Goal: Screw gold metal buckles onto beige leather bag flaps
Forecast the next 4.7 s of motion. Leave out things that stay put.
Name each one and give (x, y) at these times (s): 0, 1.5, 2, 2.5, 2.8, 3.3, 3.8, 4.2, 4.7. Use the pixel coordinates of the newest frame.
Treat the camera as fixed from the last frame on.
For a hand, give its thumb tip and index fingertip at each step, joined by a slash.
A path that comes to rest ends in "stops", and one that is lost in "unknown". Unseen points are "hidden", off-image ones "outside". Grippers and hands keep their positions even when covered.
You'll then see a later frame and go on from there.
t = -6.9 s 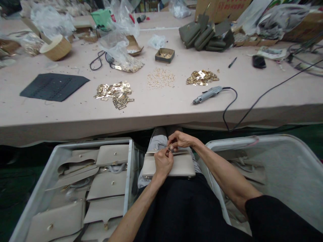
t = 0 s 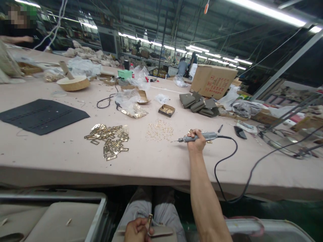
grey electric screwdriver: (199, 137) (168, 210) (170, 212) (173, 215) (193, 203) (204, 157) (195, 143) stops
beige leather bag: (151, 237) outside outside outside outside outside outside outside outside
gold metal buckle: (150, 220) (148, 227) (148, 231) (148, 228) (149, 227) (149, 226) (149, 224) (150, 222) (149, 221)
left hand: (152, 219)/(150, 225) (150, 229)/(149, 232) (150, 232)/(150, 233) (151, 228)/(151, 233) (152, 229)/(151, 231) (153, 228)/(149, 227) (153, 228)/(149, 226) (152, 224)/(150, 225) (151, 224)/(150, 225)
right hand: (196, 130)/(199, 132) (154, 206)/(159, 205) unknown

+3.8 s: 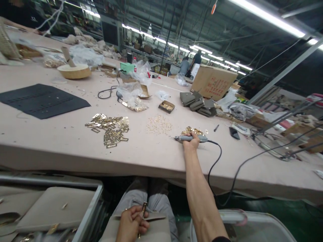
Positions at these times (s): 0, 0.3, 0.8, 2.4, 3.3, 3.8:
grey electric screwdriver: (191, 138) (190, 138) (190, 137) (192, 142) (193, 143) (191, 175)
beige leather bag: (144, 231) (144, 228) (144, 227) (143, 231) (142, 234) outside
right hand: (191, 132)/(193, 134) (190, 131)/(192, 133) (189, 130)/(192, 133) (192, 134)/(194, 137) (192, 134)/(194, 138) (188, 168)/(191, 169)

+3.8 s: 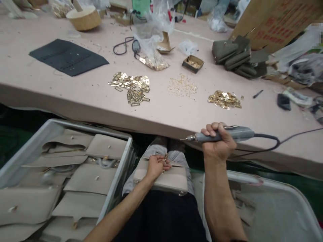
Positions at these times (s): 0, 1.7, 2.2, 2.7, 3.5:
grey electric screwdriver: (222, 135) (179, 159) (174, 154) (172, 152) (207, 157)
right hand: (219, 128)/(223, 129) (166, 157)/(169, 157) (160, 155)/(165, 157) (159, 152)/(166, 151) (199, 151)/(201, 151)

